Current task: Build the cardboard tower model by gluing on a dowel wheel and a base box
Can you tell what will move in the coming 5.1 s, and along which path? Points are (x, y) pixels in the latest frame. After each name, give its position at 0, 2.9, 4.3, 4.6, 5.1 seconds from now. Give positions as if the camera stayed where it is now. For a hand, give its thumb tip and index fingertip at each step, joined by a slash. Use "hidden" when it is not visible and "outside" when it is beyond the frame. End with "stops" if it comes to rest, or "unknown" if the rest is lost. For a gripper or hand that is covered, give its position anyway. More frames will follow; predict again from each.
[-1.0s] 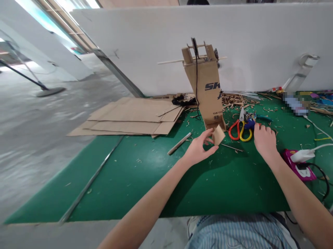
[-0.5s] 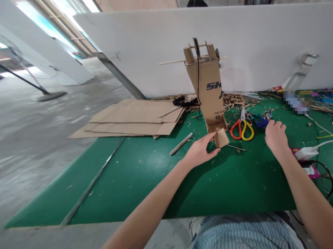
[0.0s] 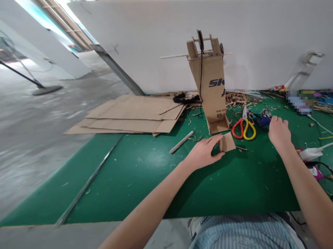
scissors with red and yellow handles: (244, 124) hidden (245, 142) stops
small cardboard wheel piece: (227, 142) (224, 103) (229, 118) (230, 118) (229, 122)
left hand: (222, 153)/(223, 137) (222, 108)/(216, 108) (229, 118)/(223, 122) (229, 119)/(225, 123) (231, 123)/(227, 124)

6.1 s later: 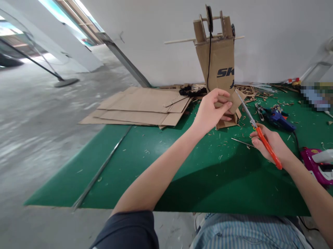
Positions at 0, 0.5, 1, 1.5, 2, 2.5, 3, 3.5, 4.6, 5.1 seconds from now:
scissors with red and yellow handles: (259, 131) (259, 133) (260, 132) (258, 133) (258, 134) (259, 137) (258, 139) (258, 139) (267, 135) (264, 136)
small cardboard wheel piece: (235, 102) (240, 103) (238, 101) (239, 104) (239, 105) (237, 112) (236, 114) (236, 118) hidden hidden
left hand: (233, 104)/(230, 98) (235, 107)/(228, 101) (231, 104)/(226, 98) (233, 106)/(226, 98) (235, 106)/(234, 115) (234, 111)/(234, 118) (235, 114)/(233, 121) (237, 117)/(233, 124) (244, 117)/(243, 119) unknown
right hand: (250, 138)/(250, 128) (251, 137)/(250, 136) (251, 142)/(249, 132) (251, 139)/(250, 138) (250, 138)/(254, 140) (249, 136)/(256, 147) (247, 137)/(252, 150) (247, 136)/(253, 150) (262, 137)/(272, 138) (264, 138)/(270, 139)

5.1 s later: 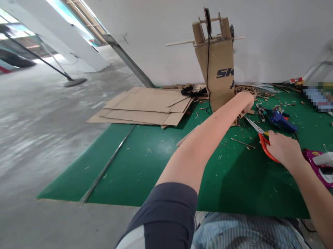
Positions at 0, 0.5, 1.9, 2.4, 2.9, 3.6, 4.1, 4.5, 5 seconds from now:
small cardboard wheel piece: hidden hidden (234, 135) (226, 137) (223, 129) (222, 129) (225, 132) (226, 132) (227, 134)
thin metal rod: (243, 143) (243, 143) (243, 143) (243, 143) (243, 143) (236, 136) (234, 138) stops
right hand: (264, 139)/(270, 140) (263, 140)/(270, 141) (259, 183)/(246, 171) unknown

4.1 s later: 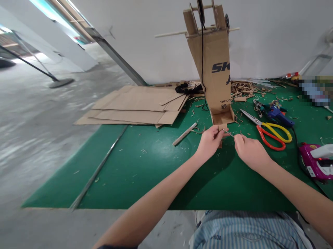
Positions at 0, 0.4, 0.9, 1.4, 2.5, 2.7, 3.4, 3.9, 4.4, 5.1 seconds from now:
scissors with red and yellow handles: (267, 129) (267, 129) (267, 129) (267, 129) (267, 129) (267, 129) (267, 129) (262, 128) (256, 124) (253, 123)
small cardboard wheel piece: (222, 129) (223, 129) (224, 131) (225, 129) (230, 130) (227, 129) (230, 133) (223, 127) (219, 122) (227, 94)
left hand: (223, 131)/(226, 131) (222, 132)/(226, 132) (222, 134)/(227, 130) (223, 133)/(228, 126) (227, 137)/(233, 128) (229, 134)/(227, 120) (231, 138)/(230, 133) (225, 130)/(225, 127) (223, 124)/(221, 122) (230, 97)/(227, 95)
right hand: (239, 139)/(238, 144) (237, 143)/(235, 146) (235, 142)/(236, 144) (236, 139)/(238, 142) (235, 134)/(240, 138) (236, 135)/(237, 138) (239, 135)/(233, 132) (274, 134)/(272, 129) (256, 132)/(259, 123) (248, 136)/(246, 114)

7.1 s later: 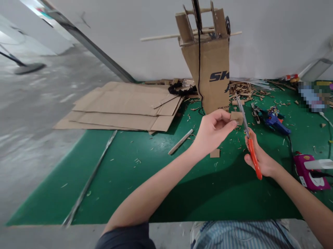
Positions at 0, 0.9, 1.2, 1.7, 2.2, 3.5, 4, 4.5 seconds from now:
left hand: (240, 123)/(232, 126) (237, 118)/(233, 120) (239, 119)/(236, 121) (235, 120)/(235, 122) (236, 121)/(236, 121) (233, 119)/(233, 121) (235, 109)/(233, 114) (238, 114)/(235, 120)
right hand: (240, 155)/(243, 128) (240, 146)/(238, 124) (242, 153)/(238, 126) (240, 149)/(238, 126) (239, 148)/(236, 128) (242, 148)/(238, 125) (240, 141)/(239, 123) (240, 146)/(240, 121)

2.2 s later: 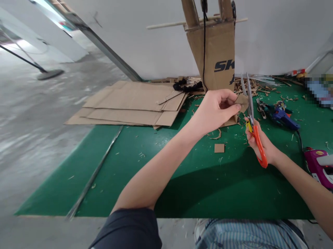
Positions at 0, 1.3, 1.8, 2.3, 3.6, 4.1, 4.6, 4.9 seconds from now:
left hand: (243, 108)/(242, 108) (238, 105)/(238, 108) (240, 96)/(239, 101) (244, 100)/(241, 107) (241, 103)/(240, 107) (242, 103)/(239, 107) (237, 106)/(237, 109) (238, 101)/(238, 104)
right hand: (246, 139)/(242, 120) (248, 138)/(243, 117) (246, 132)/(244, 114) (246, 136)/(246, 112) (244, 137)/(243, 118) (248, 137)/(244, 116) (245, 139)/(243, 121) (245, 137)/(244, 120)

